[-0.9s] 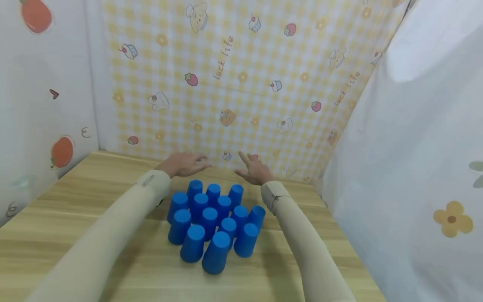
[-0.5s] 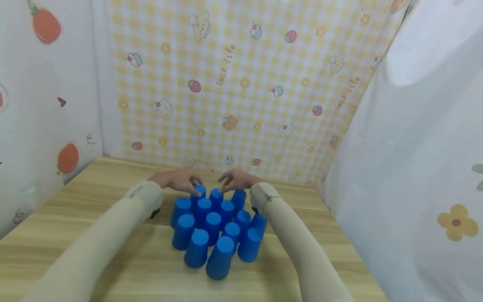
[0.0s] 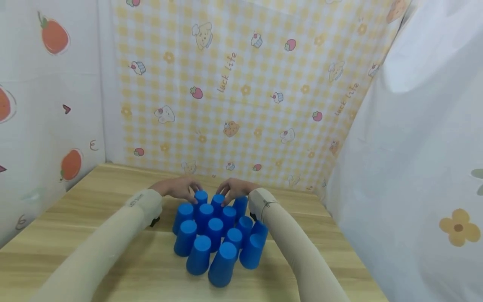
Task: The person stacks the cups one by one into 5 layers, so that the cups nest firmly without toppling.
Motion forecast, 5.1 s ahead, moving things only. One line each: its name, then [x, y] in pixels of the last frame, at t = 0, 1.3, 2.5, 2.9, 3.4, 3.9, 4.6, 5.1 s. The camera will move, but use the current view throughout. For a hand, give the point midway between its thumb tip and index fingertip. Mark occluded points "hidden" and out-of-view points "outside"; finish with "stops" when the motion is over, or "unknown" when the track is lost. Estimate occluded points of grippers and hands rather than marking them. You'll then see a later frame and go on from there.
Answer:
blue plastic cup: [200, 200] [203, 182] stops
blue plastic cup: [217, 203] [221, 183] stops
blue plastic cup: [183, 216] [183, 216] [183, 216] [185, 215] [186, 212] [188, 201] [185, 184] [187, 181]
blue plastic cup: [240, 206] [240, 206] [240, 206] [240, 206] [240, 204] [239, 189] [235, 186] [233, 188]
left hand: [196, 198] [198, 178] [182, 210] [184, 212] [184, 209] [186, 194] [182, 178] [183, 176]
right hand: [214, 202] [220, 176] [234, 183] [238, 197] [238, 202] [240, 182] [233, 180] [233, 182]

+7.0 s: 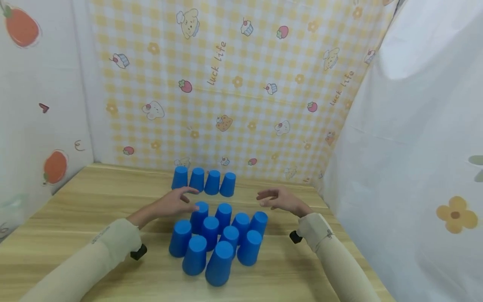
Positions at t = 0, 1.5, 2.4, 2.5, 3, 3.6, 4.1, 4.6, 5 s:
blue plastic cup: [258, 222] [251, 195] [239, 189] [239, 190] [243, 191] stops
blue plastic cup: [199, 216] [191, 206] [190, 207] [190, 207] [184, 205] [182, 175] [188, 161] stops
left hand: [195, 200] [190, 201] [187, 202] [188, 202] [181, 200] [182, 169] [183, 158] stops
right hand: [256, 200] [255, 190] [243, 185] [243, 185] [251, 189] [247, 199] [232, 206] [223, 213] [221, 212]

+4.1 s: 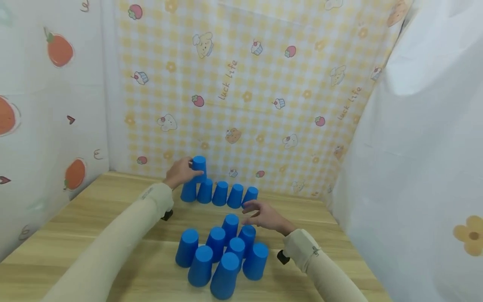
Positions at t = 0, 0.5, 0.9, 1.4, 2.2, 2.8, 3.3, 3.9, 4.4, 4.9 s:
blue plastic cup: [230, 226] [230, 226] [228, 226] [228, 225] [235, 218] [239, 204] [238, 194] [236, 186] [238, 179] [234, 178]
blue plastic cup: [187, 247] [187, 247] [187, 247] [187, 247] [187, 247] [188, 247] [197, 223] [213, 181] [219, 175] [222, 173]
left hand: [194, 166] [194, 167] [196, 167] [191, 171] [191, 215] [184, 243] [194, 218] [210, 180] [216, 172] [219, 170]
right hand: [239, 215] [230, 221] [228, 221] [227, 221] [237, 210] [238, 196] [238, 185] [236, 178] [238, 171] [235, 171]

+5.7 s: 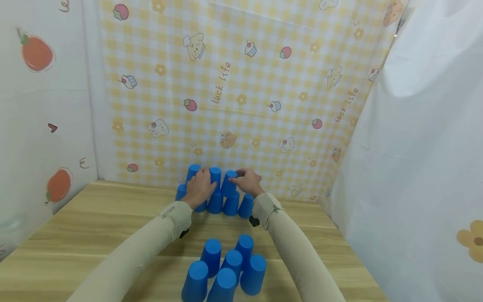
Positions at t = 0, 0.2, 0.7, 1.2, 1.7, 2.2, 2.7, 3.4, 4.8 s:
blue plastic cup: [211, 255] [211, 255] [211, 255] [211, 255] [211, 255] [212, 251] [212, 245] [213, 239] [212, 239]
blue plastic cup: [244, 247] [244, 247] [244, 247] [244, 247] [244, 247] [244, 247] [244, 245] [247, 199] [245, 185]
left hand: [210, 176] [209, 178] [212, 181] [216, 208] [214, 234] [215, 244] [215, 236] [216, 231] [213, 234]
right hand: [229, 176] [229, 175] [233, 177] [237, 193] [239, 217] [246, 236] [244, 240] [249, 190] [247, 181]

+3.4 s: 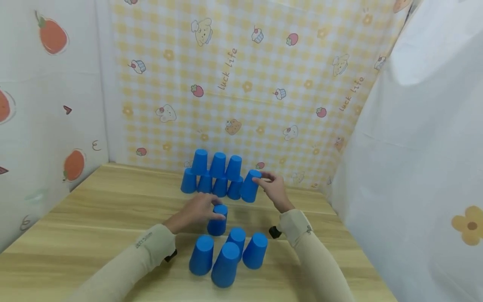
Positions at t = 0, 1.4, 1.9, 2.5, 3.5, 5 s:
blue plastic cup: [218, 220] [217, 220] [211, 197] [210, 162] [214, 144] [213, 143]
blue plastic cup: [251, 185] [249, 171] stops
blue plastic cup: [236, 238] [236, 238] [236, 238] [236, 238] [238, 239] [245, 202]
left hand: [221, 213] [218, 215] [210, 189] [207, 154] [210, 135] [202, 176]
right hand: [253, 176] [251, 167] [255, 185] [237, 220] [237, 237] [244, 193]

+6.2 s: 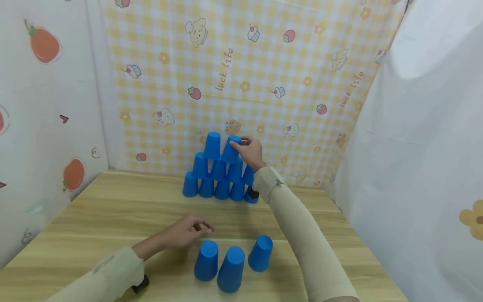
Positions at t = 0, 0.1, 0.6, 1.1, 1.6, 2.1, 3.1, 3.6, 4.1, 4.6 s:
blue plastic cup: [207, 260] [207, 260] [207, 260] [207, 261] [209, 246] [209, 232] [206, 213] stops
blue plastic cup: [260, 253] [260, 253] [260, 253] [260, 253] [260, 253] [260, 253] [259, 241] [254, 211] [252, 180] [252, 158]
left hand: [209, 232] [208, 233] [205, 248] [205, 257] [208, 244] [207, 231] [205, 208] stops
right hand: [232, 140] [231, 140] [230, 140] [241, 150] [249, 183] [258, 222] [260, 234] [255, 203] [254, 170] [253, 148]

